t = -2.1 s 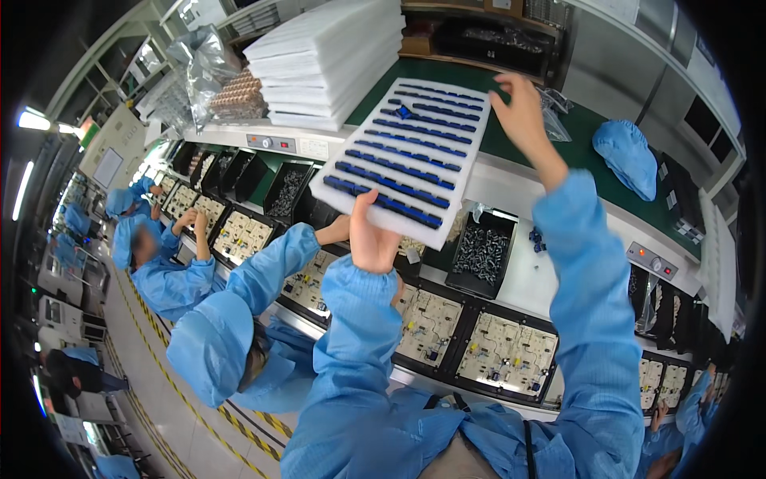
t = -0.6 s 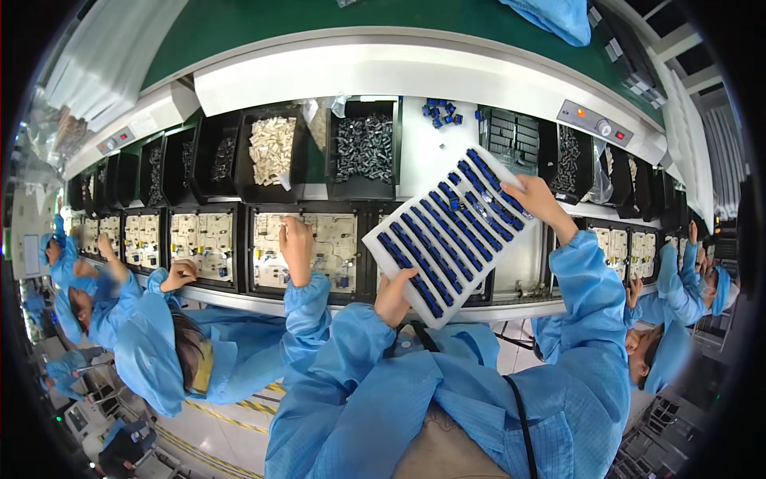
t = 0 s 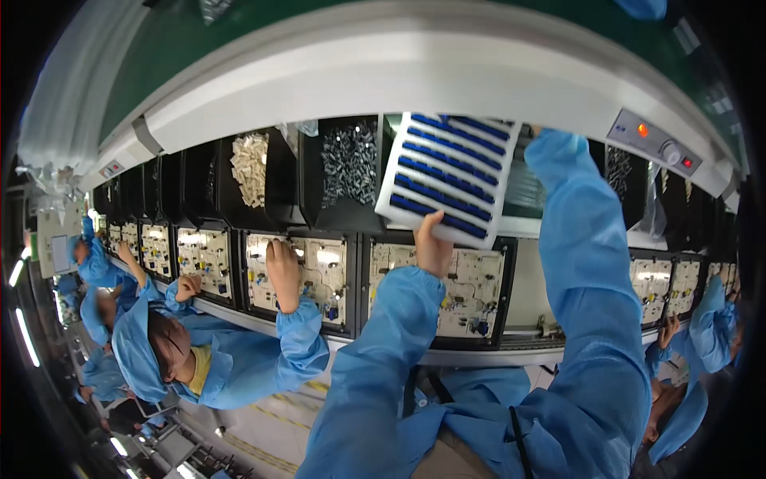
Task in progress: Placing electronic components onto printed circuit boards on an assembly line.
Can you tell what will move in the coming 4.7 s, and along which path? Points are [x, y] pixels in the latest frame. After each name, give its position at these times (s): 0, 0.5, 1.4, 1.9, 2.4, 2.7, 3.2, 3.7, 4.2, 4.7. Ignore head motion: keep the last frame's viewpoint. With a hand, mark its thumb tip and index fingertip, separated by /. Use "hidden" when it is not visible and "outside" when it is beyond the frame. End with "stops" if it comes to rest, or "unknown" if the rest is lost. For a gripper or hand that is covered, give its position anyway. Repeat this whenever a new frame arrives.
white foam tray of blue components: [450, 168] [454, 164] [450, 154] [467, 104] stops
blue transformer component: [444, 120] [441, 142] [426, 113] [503, 194] [559, 272] [560, 321] [555, 323] [560, 322] [601, 316] [600, 307]
left hand: [441, 211]/[443, 194] [446, 217]/[450, 205] [448, 199]/[451, 199] [373, 197]/[368, 180] [349, 151]/[345, 136] [370, 141]/[370, 134] [360, 140]/[361, 130] [483, 309]/[488, 305] [577, 330]/[583, 319] [579, 325]/[583, 318]
right hand: [478, 69]/[484, 62] [463, 60]/[467, 54] [429, 104]/[434, 93] [452, 116]/[450, 100] [545, 270]/[550, 261] [555, 321]/[560, 312] [553, 324]/[558, 317] [556, 321]/[569, 315] [598, 315]/[606, 309] [593, 305]/[601, 300]

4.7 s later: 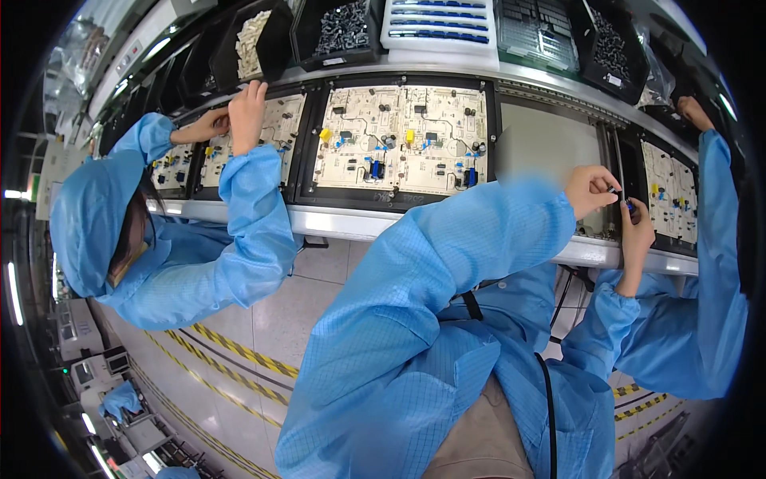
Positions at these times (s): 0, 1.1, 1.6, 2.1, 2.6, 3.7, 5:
blue transformer component: [630, 207] [581, 201] [575, 203] [576, 204] [689, 192] [710, 247] [618, 255]
small cylindrical capacitor: [613, 190] [553, 128] [555, 132] [558, 133] [559, 138] [566, 146] [602, 154]
left hand: [611, 201]/[613, 191] [552, 133]/[557, 123] [555, 136]/[559, 125] [559, 137]/[562, 127] [560, 141]/[564, 134] [566, 149]/[570, 143] [604, 161]/[603, 149]
right hand: [621, 204]/[628, 200] [569, 201]/[580, 193] [564, 204]/[574, 195] [566, 205]/[577, 196] [682, 190]/[684, 185] [701, 242]/[704, 240] [601, 260]/[602, 239]

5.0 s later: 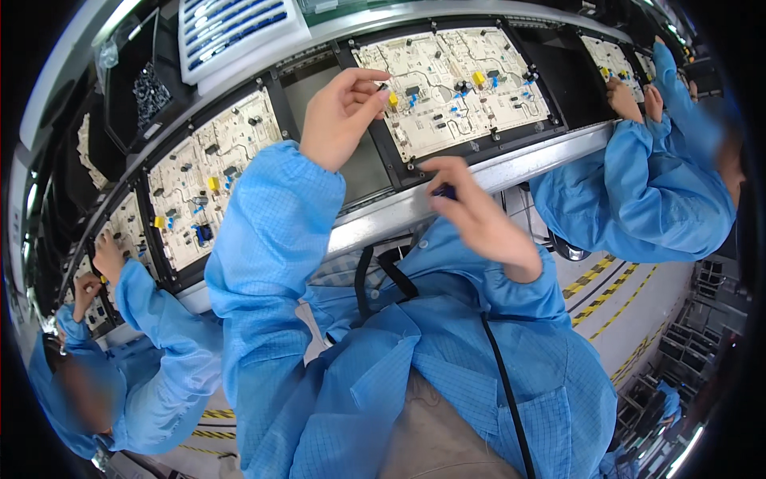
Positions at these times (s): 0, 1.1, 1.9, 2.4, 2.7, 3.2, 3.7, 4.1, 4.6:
blue transformer component: [444, 192] [468, 155] [472, 119] [467, 118] [462, 124] [452, 124] stops
small cylindrical capacitor: [383, 87] [376, 84] [381, 101] [399, 98] [410, 103] [426, 134] [434, 137] [428, 132] [425, 132]
left hand: [387, 95]/[386, 79] [371, 90]/[378, 80] [379, 106]/[387, 96] [395, 105]/[401, 93] [410, 113]/[412, 97] [430, 144]/[427, 126] [433, 147]/[434, 134] [426, 141]/[424, 130] [424, 140]/[421, 130]
right hand: [432, 201]/[426, 176] [461, 165]/[465, 148] [476, 132]/[471, 113] [475, 132]/[466, 113] [471, 137]/[464, 113] outside outside outside outside

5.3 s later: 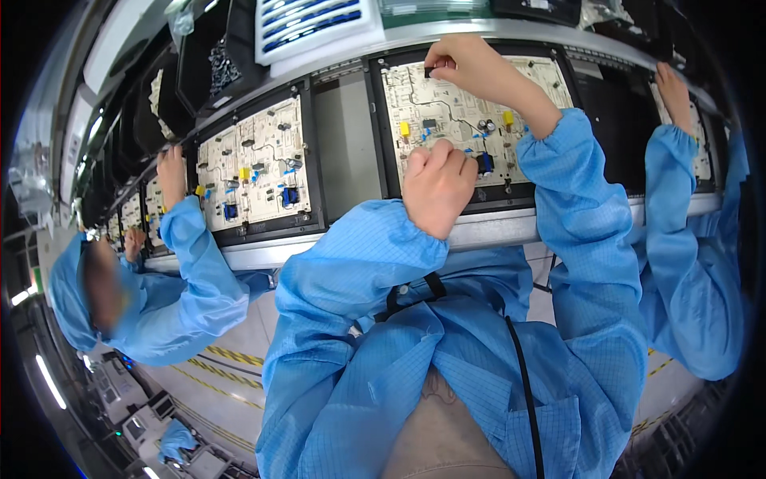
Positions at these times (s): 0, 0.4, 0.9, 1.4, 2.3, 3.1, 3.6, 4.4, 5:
black rectangular component: [429, 72] [414, 84] [413, 86] [409, 94] stops
blue transformer component: hidden hidden hidden hidden outside [342, 17] [377, 38] [381, 38] [393, 36]
small cylindrical capacitor: hidden hidden hidden hidden outside [449, 73] [451, 82] stops
left hand: [467, 174]/[464, 172] [352, 36]/[343, 19] [318, 9]/[310, 2] [315, 8]/[308, 3] outside [323, 18]/[344, 19] [357, 33]/[380, 35] [360, 34]/[387, 37] [371, 34]/[395, 36]
right hand: [435, 72]/[431, 61] [423, 83]/[419, 77] [419, 85]/[416, 79] [461, 2]/outside outside [466, 72]/[465, 64] [462, 81]/[465, 73] stops

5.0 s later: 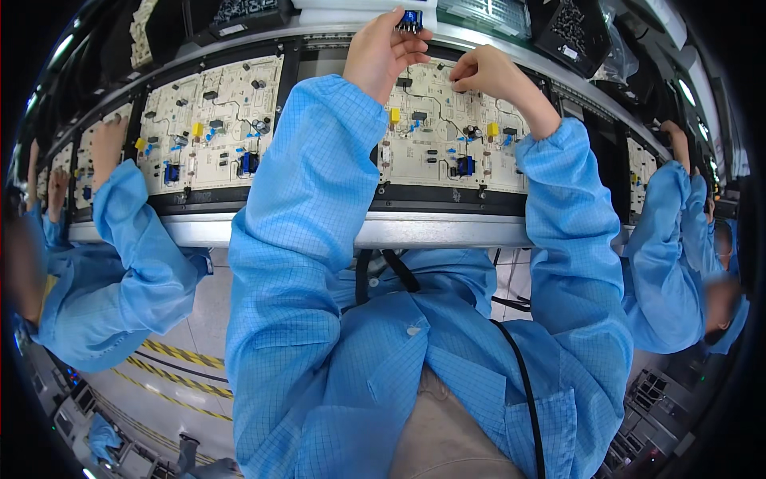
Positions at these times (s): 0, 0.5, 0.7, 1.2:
blue transformer component: [410, 22] [414, 26] [424, 40] [438, 43]
left hand: [390, 12]/[412, 22] [399, 16]/[421, 21] [408, 24]/[432, 29] [431, 39]/[451, 39]
right hand: [456, 89]/[453, 80] [455, 86]/[453, 77] outside outside

